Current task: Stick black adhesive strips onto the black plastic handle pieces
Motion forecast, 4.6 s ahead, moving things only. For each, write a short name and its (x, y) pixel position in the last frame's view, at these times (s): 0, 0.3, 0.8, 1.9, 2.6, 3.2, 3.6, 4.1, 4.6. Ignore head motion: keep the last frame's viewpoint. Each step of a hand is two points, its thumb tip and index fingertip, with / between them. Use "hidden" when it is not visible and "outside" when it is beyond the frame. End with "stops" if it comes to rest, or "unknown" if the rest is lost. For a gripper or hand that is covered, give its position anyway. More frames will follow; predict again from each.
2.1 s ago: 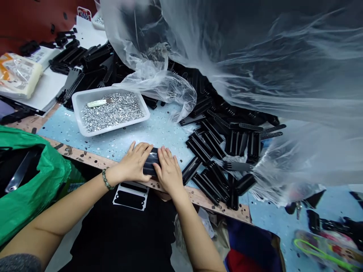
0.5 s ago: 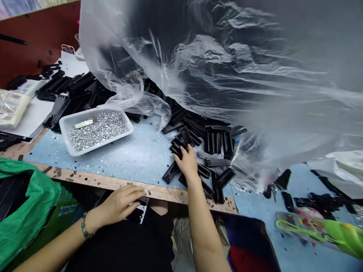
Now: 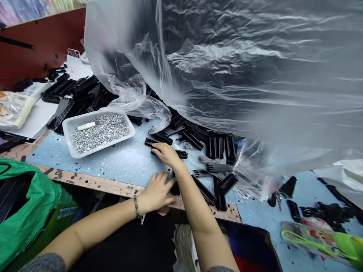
black textured handle piece: (171, 178) (174, 176) (147, 171) (138, 182) (141, 182) stops
black textured handle piece: hidden hidden (171, 158) (144, 176) stops
black textured handle piece: (173, 153) (163, 154) (161, 155) (161, 155) (156, 155) (150, 171) stops
black textured handle piece: (157, 144) (155, 145) (156, 146) (156, 146) (156, 146) (153, 157) (151, 166) stops
black textured handle piece: (161, 139) (158, 140) (159, 141) (159, 141) (159, 141) (163, 138) (158, 152) (156, 157) (156, 157)
left hand: (173, 197)/(174, 178) (167, 187)/(171, 174) (135, 177)/(144, 172) (133, 184)/(132, 163) (135, 152)/(143, 146) (147, 156)/(146, 158) (144, 162)/(147, 165) (140, 164)/(139, 164) (135, 162)/(140, 158)
right hand: (154, 150)/(152, 146) (160, 145)/(159, 139) (171, 152)/(167, 144) (148, 179)/(144, 173) (164, 161)/(163, 153) (169, 146)/(167, 139) (165, 153)/(160, 149) (165, 157)/(159, 156) (164, 155)/(159, 156)

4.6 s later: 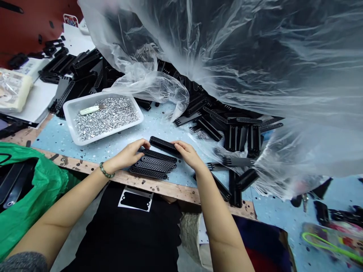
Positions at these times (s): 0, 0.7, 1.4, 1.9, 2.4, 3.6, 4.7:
black textured handle piece: (166, 147) (156, 151) stops
pinch of small silver rivets: hidden hidden hidden (108, 120) (155, 150) (155, 157) (155, 157)
left hand: (142, 151)/(148, 147) (148, 176)/(150, 145) (113, 126)/(113, 117) (103, 120)/(104, 118) (150, 149)/(153, 148) (143, 154)/(145, 146) (140, 156)/(142, 145)
right hand: (174, 145)/(169, 145) (157, 158)/(157, 147) (143, 132)/(137, 125) (111, 118)/(109, 120) (160, 152)/(158, 151) (172, 153)/(169, 153) (172, 160)/(168, 153)

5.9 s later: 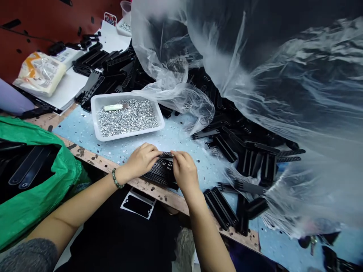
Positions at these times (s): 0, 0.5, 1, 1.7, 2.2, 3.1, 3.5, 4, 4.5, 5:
black textured handle piece: (165, 156) (172, 159) stops
left hand: (158, 157)/(162, 154) (163, 155)/(164, 154) (163, 159)/(162, 158) (154, 168)/(158, 158) (156, 169)/(160, 159) (155, 170)/(159, 160) (158, 160)/(158, 159) (161, 174)/(162, 160) (167, 184)/(169, 158) (166, 184)/(168, 158)
right hand: (174, 158)/(168, 152) (180, 161)/(173, 156) (181, 166)/(180, 166) (185, 177)/(181, 170) (188, 172)/(184, 171) (187, 177)/(184, 170) (188, 171)/(185, 174) (187, 173)/(185, 172) (188, 179)/(184, 171) (188, 172)/(185, 175)

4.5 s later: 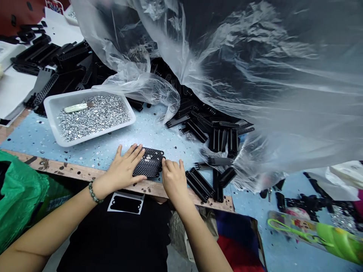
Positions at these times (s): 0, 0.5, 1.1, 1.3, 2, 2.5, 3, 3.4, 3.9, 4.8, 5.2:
right hand: (166, 166)/(162, 159) (165, 159)/(163, 162) (164, 158)/(163, 161) (164, 158)/(164, 161) (159, 152)/(156, 150) (164, 165)/(162, 164) (164, 165)/(163, 169) (166, 171)/(161, 164) (148, 160)/(146, 158) (164, 173)/(159, 169) (162, 174)/(160, 171)

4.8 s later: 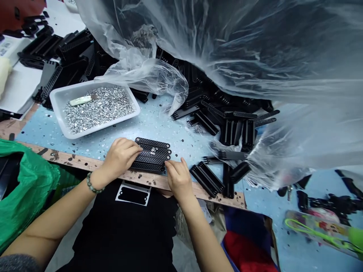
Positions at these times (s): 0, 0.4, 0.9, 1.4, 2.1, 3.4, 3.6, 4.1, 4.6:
left hand: (140, 152)/(141, 151) (130, 161)/(134, 156) (128, 167)/(134, 159) (145, 160)/(149, 156) (148, 153)/(149, 153) (151, 190)/(152, 168) (150, 188)/(151, 168) (148, 185)/(151, 169) (148, 184)/(152, 169)
right hand: (170, 167)/(164, 163) (168, 168)/(165, 165) (167, 163)/(166, 164) (164, 162)/(161, 158) (166, 173)/(162, 172) (164, 178)/(160, 169) (163, 173)/(162, 169) (164, 169)/(162, 172) (164, 169)/(163, 173)

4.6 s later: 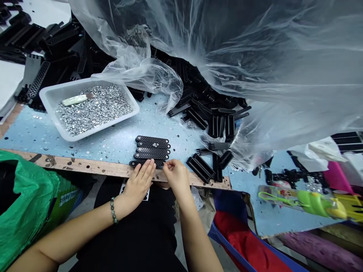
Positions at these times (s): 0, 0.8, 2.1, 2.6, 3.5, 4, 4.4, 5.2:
pinch of small silver rivets: (155, 144) (155, 144) (155, 144) (155, 144) (155, 144) (155, 144) (153, 143) (98, 107)
left hand: (152, 180)/(155, 165) (147, 177)/(155, 165) (144, 177)/(155, 165) (145, 178)/(155, 165) (144, 177)/(155, 165) (144, 177)/(155, 165) (148, 178)/(155, 165) (128, 196)/(132, 187)
right hand: (166, 164)/(165, 168) (165, 170)/(164, 170) (165, 173)/(161, 172) (170, 166)/(165, 166) (168, 173)/(164, 170) (169, 176)/(161, 170) (155, 150)/(150, 142) (98, 108)/(95, 113)

